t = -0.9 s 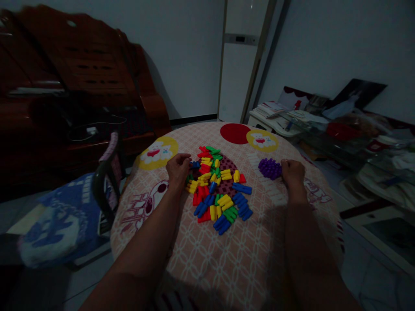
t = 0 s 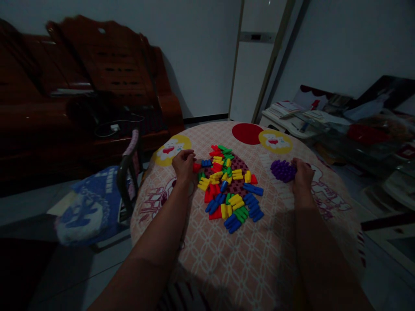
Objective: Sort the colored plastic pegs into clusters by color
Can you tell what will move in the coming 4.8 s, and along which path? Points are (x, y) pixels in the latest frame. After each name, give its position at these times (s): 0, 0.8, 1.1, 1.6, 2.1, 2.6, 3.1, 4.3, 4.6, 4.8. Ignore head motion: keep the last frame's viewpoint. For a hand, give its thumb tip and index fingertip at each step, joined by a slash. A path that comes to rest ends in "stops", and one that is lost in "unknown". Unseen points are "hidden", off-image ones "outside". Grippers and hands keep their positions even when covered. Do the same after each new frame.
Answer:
yellow plastic peg: (237, 175) (237, 175) (227, 185) (291, 160) (308, 167) (307, 170) stops
yellow plastic peg: (248, 177) (248, 177) (248, 177) (248, 177) (248, 177) (248, 177) (251, 174) (274, 161) (328, 167) (319, 175)
left hand: (192, 156)/(193, 152) (213, 163)/(215, 159) (221, 172)/(221, 164) stops
right hand: (297, 159)/(293, 160) (245, 173)/(240, 170) (229, 189)/(225, 182) (293, 158)/(293, 157) (308, 169)/(308, 169) (311, 162)/(312, 157) (250, 177)/(248, 175) (276, 162)/(271, 156) (326, 169)/(328, 164) (318, 178)/(319, 173)

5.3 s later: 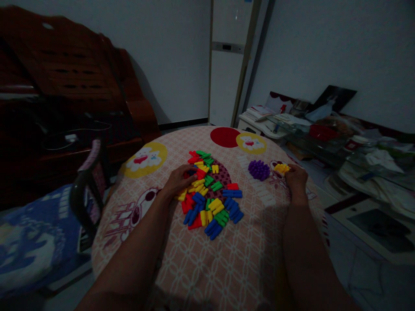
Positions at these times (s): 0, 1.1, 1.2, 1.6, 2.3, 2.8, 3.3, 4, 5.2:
yellow plastic peg: (217, 206) (217, 206) (217, 206) (217, 206) (274, 158) (281, 168) (285, 169) (284, 168) (286, 171)
right hand: (287, 172)/(286, 165) (282, 169)/(287, 163) (285, 164)/(290, 159) (220, 199)/(215, 195) (273, 160)/(272, 157) (283, 169)/(283, 170) (284, 173)/(286, 175) (283, 172)/(286, 170) (207, 191)/(200, 187)

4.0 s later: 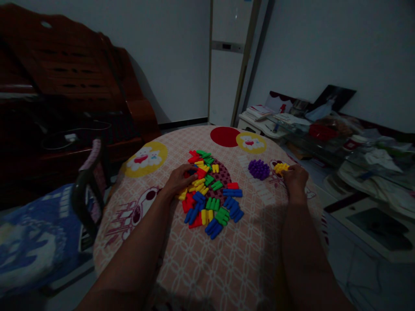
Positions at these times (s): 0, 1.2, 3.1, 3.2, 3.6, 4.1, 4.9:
yellow plastic peg: (199, 183) (204, 187) hidden (286, 175) stops
right hand: (283, 171)/(286, 169) (207, 190)/(200, 186) unknown

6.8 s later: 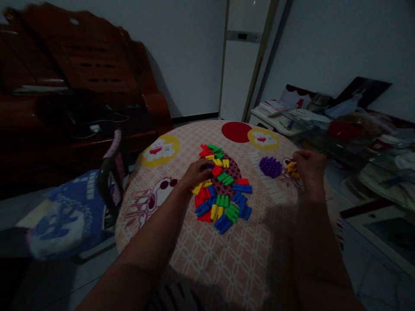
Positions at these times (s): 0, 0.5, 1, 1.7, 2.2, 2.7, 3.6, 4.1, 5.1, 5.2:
yellow plastic peg: (197, 188) (194, 189) (219, 174) (319, 173) (312, 172) (306, 171) stops
yellow plastic peg: (215, 161) (215, 161) (215, 161) (215, 161) (215, 161) (215, 161) (218, 169) (215, 162) (226, 166) (238, 159)
left hand: (212, 170)/(215, 166) (198, 163)/(199, 160) (201, 165)/(203, 162) (202, 165)/(203, 162) (203, 166)/(203, 163) (202, 167)/(204, 163) (215, 170)/(217, 164) (214, 167)/(214, 160) (222, 166)/(221, 164) (222, 166)/(221, 163)
right hand: (294, 156)/(291, 155) (202, 198)/(194, 191) (222, 175)/(220, 169) (317, 172)/(318, 168) unknown

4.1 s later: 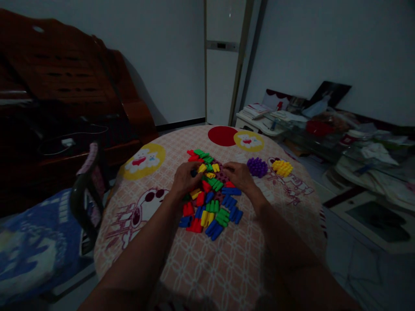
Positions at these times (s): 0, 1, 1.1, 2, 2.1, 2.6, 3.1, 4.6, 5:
yellow plastic peg: (202, 168) (212, 171) (224, 163) (290, 177) stops
yellow plastic peg: (210, 175) (210, 175) (210, 175) (210, 175) (210, 175) (210, 175) (210, 175) (271, 158) (297, 171)
left hand: (201, 173)/(201, 166) (209, 171)/(209, 169) (209, 172)/(208, 169) (201, 169)/(201, 168) (201, 169)/(201, 168) (201, 170)/(201, 169) (200, 169)/(200, 168) (191, 169)/(192, 168) (192, 169)/(194, 169)
right hand: (223, 171)/(219, 170) (213, 176)/(207, 173) (226, 165)/(223, 163) (289, 178)/(294, 181) (288, 181)/(294, 183) (285, 179)/(290, 179) unknown

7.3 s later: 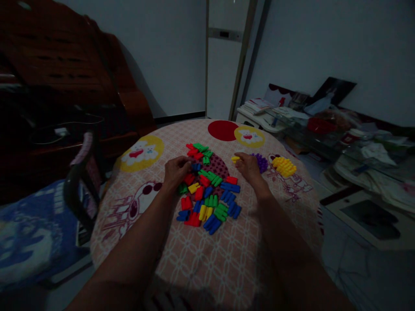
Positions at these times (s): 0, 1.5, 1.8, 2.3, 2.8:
yellow plastic peg: (235, 159) hidden (293, 171) stops
yellow plastic peg: (194, 187) (194, 187) (194, 187) (197, 194) (239, 155)
right hand: (238, 162)/(232, 156) (269, 157)/(269, 157) (206, 180)/(203, 181) (194, 197)/(193, 195) (239, 158)/(238, 154)

